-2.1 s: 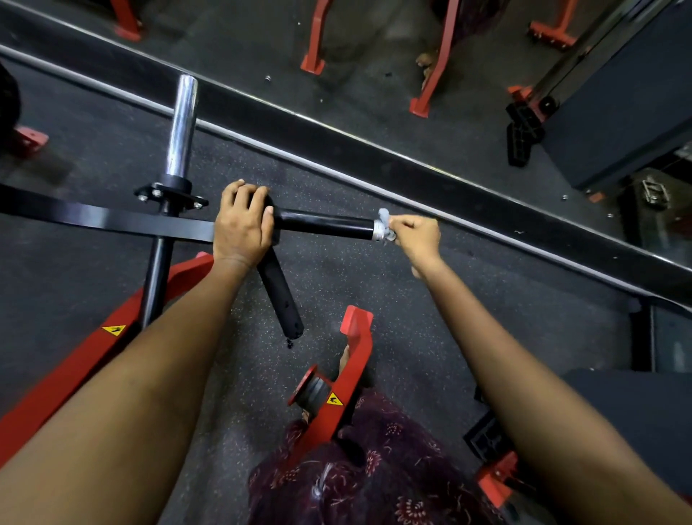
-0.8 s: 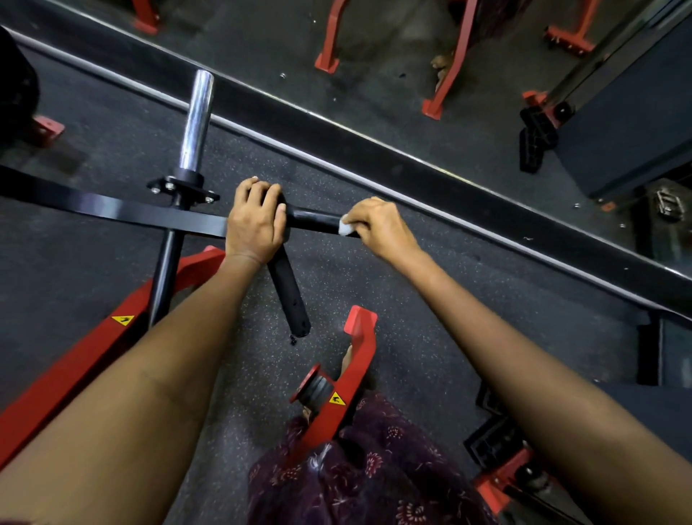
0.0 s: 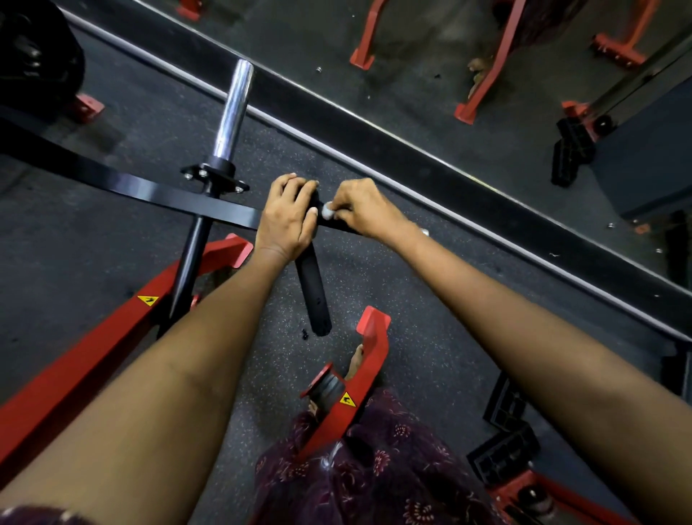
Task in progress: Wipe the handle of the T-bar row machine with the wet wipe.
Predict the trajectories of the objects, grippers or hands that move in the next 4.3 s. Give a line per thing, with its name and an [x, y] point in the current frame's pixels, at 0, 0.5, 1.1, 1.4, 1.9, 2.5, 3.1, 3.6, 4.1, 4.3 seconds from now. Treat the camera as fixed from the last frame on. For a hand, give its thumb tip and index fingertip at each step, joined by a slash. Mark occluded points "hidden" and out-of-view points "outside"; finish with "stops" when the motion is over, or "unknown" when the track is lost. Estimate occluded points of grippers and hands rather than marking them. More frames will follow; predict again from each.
small white wet wipe: [328, 211] [342, 222] [357, 226] [334, 216] [340, 217] [370, 224] [386, 230] [395, 220] [377, 214] [343, 206]
left hand: [313, 202]/[308, 183] [309, 200]/[306, 183] [311, 201]/[307, 184] [312, 201]/[308, 185] [311, 201]/[308, 186] [311, 204]/[303, 189] [307, 182]/[305, 195] [289, 167]/[299, 188] [285, 170]/[288, 185] [281, 169]/[284, 177]
right hand: [332, 217]/[332, 213] [352, 223]/[345, 226] [364, 222]/[354, 228] [344, 221]/[337, 219] [355, 223]/[347, 221] [377, 229]/[372, 224] [396, 227]/[386, 226] [396, 217]/[389, 215] [377, 214]/[367, 210] [346, 210]/[337, 206]

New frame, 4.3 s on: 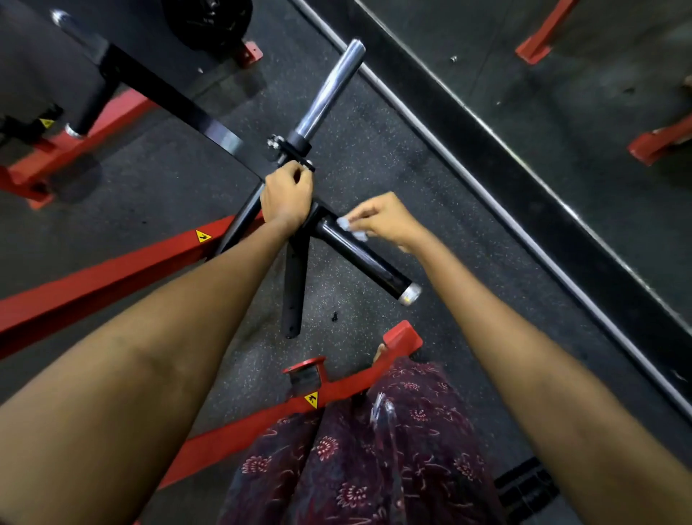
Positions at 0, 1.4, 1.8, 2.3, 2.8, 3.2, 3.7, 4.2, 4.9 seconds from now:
small white wet wipe: [350, 227] [381, 265] [393, 300] [353, 265] [372, 280] [378, 279] [394, 293] [412, 294] [404, 232]
left hand: [302, 172]/[307, 179] [325, 213]/[318, 204] [313, 211]/[323, 201] [316, 210]/[328, 200] [315, 210]/[323, 202] [321, 218]/[317, 192] [336, 225]/[300, 185] [362, 229]/[298, 193] [354, 225]/[294, 194]
right hand: [351, 233]/[344, 226] [396, 270]/[380, 267] [396, 293]/[387, 290] [358, 273]/[366, 278] [384, 303]/[378, 298] [391, 287]/[381, 284] [408, 283]/[400, 287] [428, 276]/[416, 284] [410, 213]/[401, 229]

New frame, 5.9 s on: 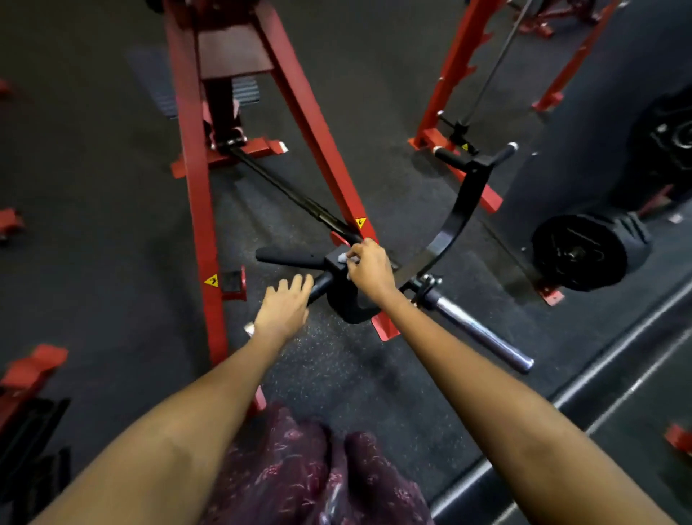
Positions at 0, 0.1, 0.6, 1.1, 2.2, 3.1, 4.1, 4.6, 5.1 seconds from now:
small white wet wipe: [346, 258] [343, 261] [339, 258] [327, 281] [316, 253] [275, 254] [264, 248] [254, 248] [265, 246]
left hand: [305, 311]/[303, 275] [306, 310]/[303, 275] [306, 305]/[294, 286] [316, 305]/[289, 292] [295, 268]/[279, 302] [278, 282]/[279, 308] [286, 289]/[284, 301] [287, 288]/[280, 296] [287, 287]/[272, 288]
right hand: [355, 263]/[347, 265] [353, 261]/[347, 265] [350, 254]/[339, 259] [323, 272]/[320, 275] [322, 251]/[318, 250] [278, 254]/[279, 254] [263, 247]/[263, 246] [252, 249]/[255, 247] [266, 246]/[267, 245]

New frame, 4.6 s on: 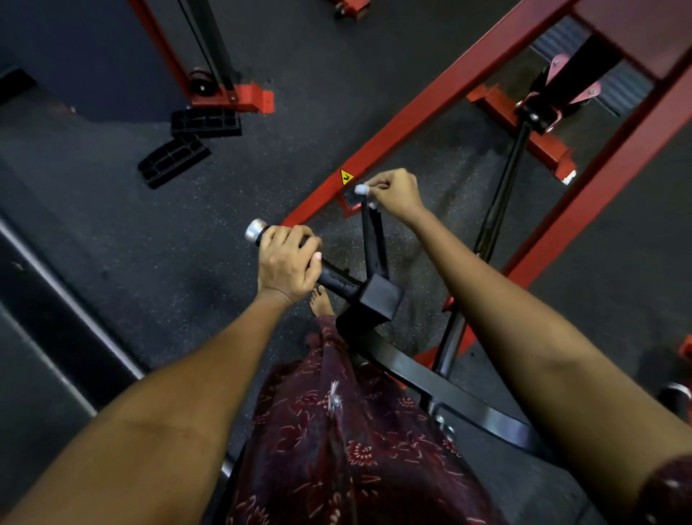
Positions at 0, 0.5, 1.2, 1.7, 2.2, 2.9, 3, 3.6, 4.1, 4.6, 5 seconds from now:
small white wet wipe: [363, 192] [372, 202] [360, 209] [368, 201] [362, 207] [364, 223] [367, 234] [392, 275] [371, 240] [398, 276] [346, 293]
left hand: [316, 246]/[312, 243] [316, 245]/[318, 231] stops
right hand: [359, 190]/[366, 192] [372, 203]/[375, 204] [373, 210]/[364, 211] [372, 203]/[372, 202] [372, 208]/[368, 208] [374, 225]/[368, 222] [375, 231]/[367, 228] [391, 277]/[380, 276] [382, 244]/[373, 242] [395, 264]/[385, 266] [358, 281]/[344, 294]

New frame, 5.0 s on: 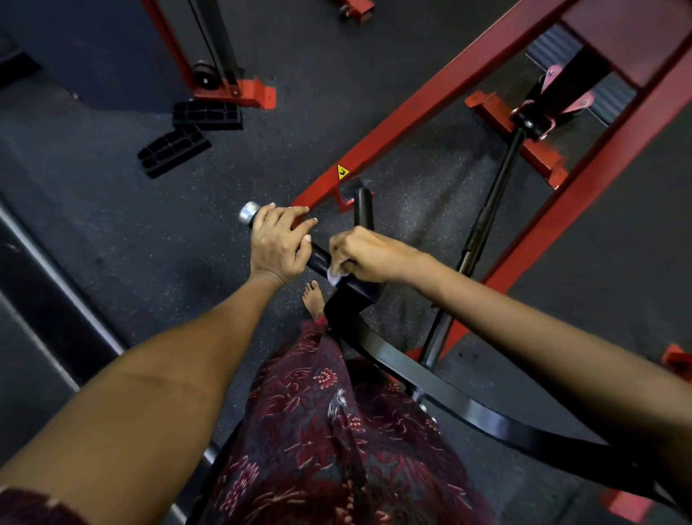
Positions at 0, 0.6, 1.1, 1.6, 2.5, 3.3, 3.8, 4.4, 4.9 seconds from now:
small white wet wipe: [334, 276] [338, 275] [362, 187] [352, 193] [366, 222] [367, 202] [378, 222] [375, 231] [378, 255]
right hand: [346, 265]/[332, 277] [347, 262]/[332, 274] [372, 187]/[364, 192] [359, 190]/[355, 187] [376, 202]/[362, 208] [370, 204]/[370, 206] [381, 227]/[375, 220] [374, 236]/[371, 229] [377, 265]/[375, 254]

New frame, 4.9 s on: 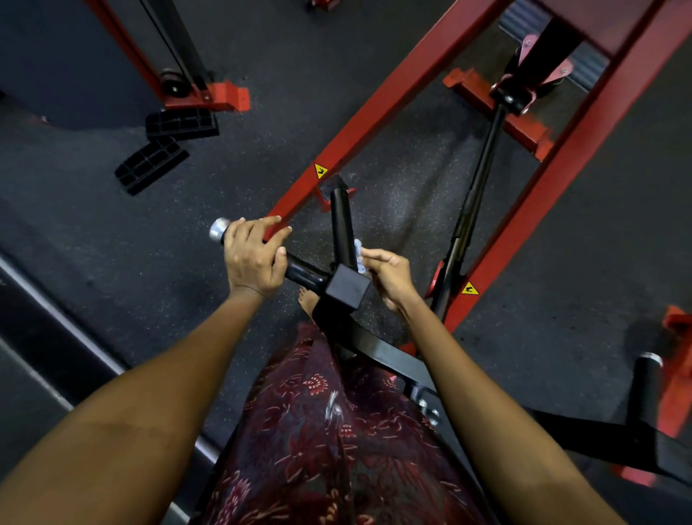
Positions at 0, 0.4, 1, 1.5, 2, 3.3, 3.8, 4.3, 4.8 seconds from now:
small white wet wipe: [360, 257] [370, 270] [341, 233] [334, 207] [331, 201] hidden [333, 224] [355, 260] [345, 228]
right hand: [360, 267]/[357, 256] [375, 258]/[363, 253] [341, 238]/[347, 240] [338, 207]/[336, 206] [333, 207]/[335, 204] [346, 253]/[336, 266] [341, 226]/[336, 224] [356, 256]/[346, 249] [348, 232]/[347, 227]

